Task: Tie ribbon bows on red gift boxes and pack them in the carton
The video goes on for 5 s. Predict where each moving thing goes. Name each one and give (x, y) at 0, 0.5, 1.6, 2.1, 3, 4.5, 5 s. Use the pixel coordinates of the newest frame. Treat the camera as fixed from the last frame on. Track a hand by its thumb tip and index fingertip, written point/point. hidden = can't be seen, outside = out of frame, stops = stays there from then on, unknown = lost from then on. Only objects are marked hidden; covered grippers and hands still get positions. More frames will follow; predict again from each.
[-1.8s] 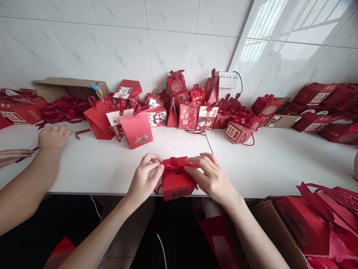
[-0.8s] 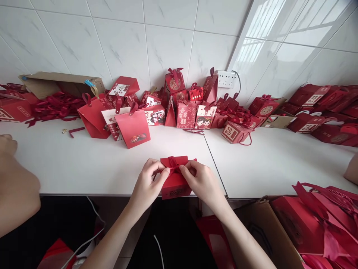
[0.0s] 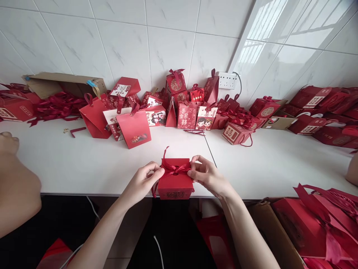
red gift box with satin bow: (176, 180) (177, 180) (178, 183) (178, 184) (179, 184) (312, 255) outside
left hand: (164, 168)/(155, 179) (166, 168)/(155, 180) (166, 156)/(167, 168) (176, 157)/(174, 162) (166, 173)/(156, 183) (195, 180)/(191, 163) outside/(287, 263)
right hand: (188, 171)/(193, 164) (189, 164)/(198, 181) (198, 158)/(195, 169) (175, 154)/(180, 159) (192, 171)/(200, 184) outside unknown

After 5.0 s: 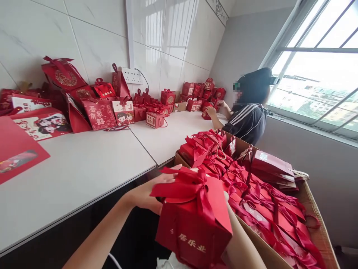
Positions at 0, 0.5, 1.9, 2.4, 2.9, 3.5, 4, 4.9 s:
red gift box with satin bow: (195, 215) (189, 176) (207, 170) hidden hidden hidden hidden hidden
plain red triangular gift box with window: (18, 151) (18, 151) (18, 151) (18, 151) (26, 154) (101, 171) (101, 173) (102, 175)
left hand: (171, 203)/(179, 175) (186, 194)/(167, 159) (186, 190)/(193, 182) (21, 157)/outside outside (88, 146)/(90, 140) (89, 138)/(86, 150) (89, 151)/(88, 151)

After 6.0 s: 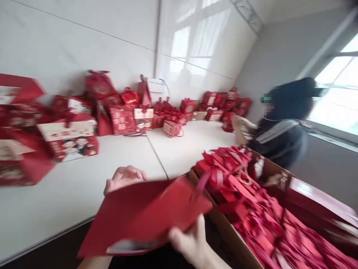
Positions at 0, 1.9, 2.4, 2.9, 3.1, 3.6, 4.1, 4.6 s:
red gift box with white-dress bride and groom: (72, 138) (72, 138) (70, 143) (84, 140) (98, 181) (102, 183) stops
left hand: (123, 171)/(143, 170) (184, 182)/(192, 170) (70, 135)/(61, 125) (64, 130)/(74, 130) (80, 157)/(88, 161) (97, 161)/(102, 158) (98, 160)/(109, 153) (98, 165)/(110, 151)

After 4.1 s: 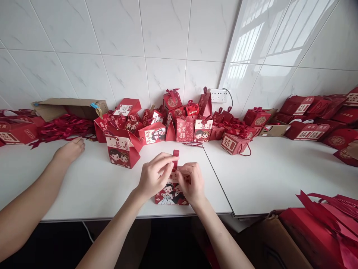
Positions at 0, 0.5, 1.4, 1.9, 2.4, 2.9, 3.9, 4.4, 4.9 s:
left hand: (172, 165)/(180, 160) (170, 168)/(181, 158) (168, 168)/(180, 156) (169, 169)/(180, 157) (167, 173)/(181, 157) (169, 172)/(181, 157) (171, 169)/(181, 157) stops
right hand: (179, 171)/(178, 170) (179, 170)/(183, 165) (181, 166)/(178, 169) (198, 166)/(192, 164) (178, 174)/(172, 171) (199, 162)/(195, 162) (179, 169)/(178, 170) (203, 153)/(201, 149) (218, 158)/(215, 159)

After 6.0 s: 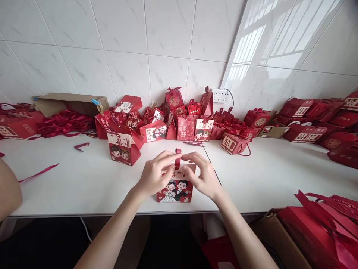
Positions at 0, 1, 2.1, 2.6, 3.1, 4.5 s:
red gift box with white-dress bride and groom: (175, 185) (177, 183) (174, 186) (175, 186) (175, 186) (198, 190)
left hand: (172, 165)/(183, 155) (172, 164)/(182, 155) (173, 163)/(180, 149) (173, 164)/(177, 160) (173, 164)/(182, 160) (205, 208)/(185, 168)
right hand: (185, 163)/(181, 158) (197, 171)/(193, 179) (182, 164)/(181, 167) (182, 164)/(181, 167) (181, 165)/(180, 166) (205, 194)/(191, 186)

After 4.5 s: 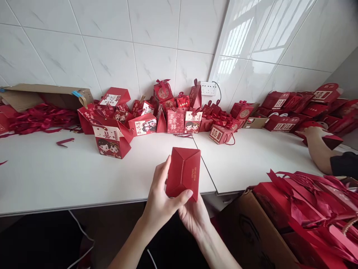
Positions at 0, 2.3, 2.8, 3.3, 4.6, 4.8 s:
red gift box with cartoon couple faces: (111, 140) (111, 140) (111, 140) (118, 149) (168, 183) (168, 183)
left hand: (189, 188)/(172, 155) (231, 249)/(236, 249) (152, 149)/(152, 141) (111, 137)/(107, 134) (168, 158)/(165, 150) (168, 157)/(171, 154)

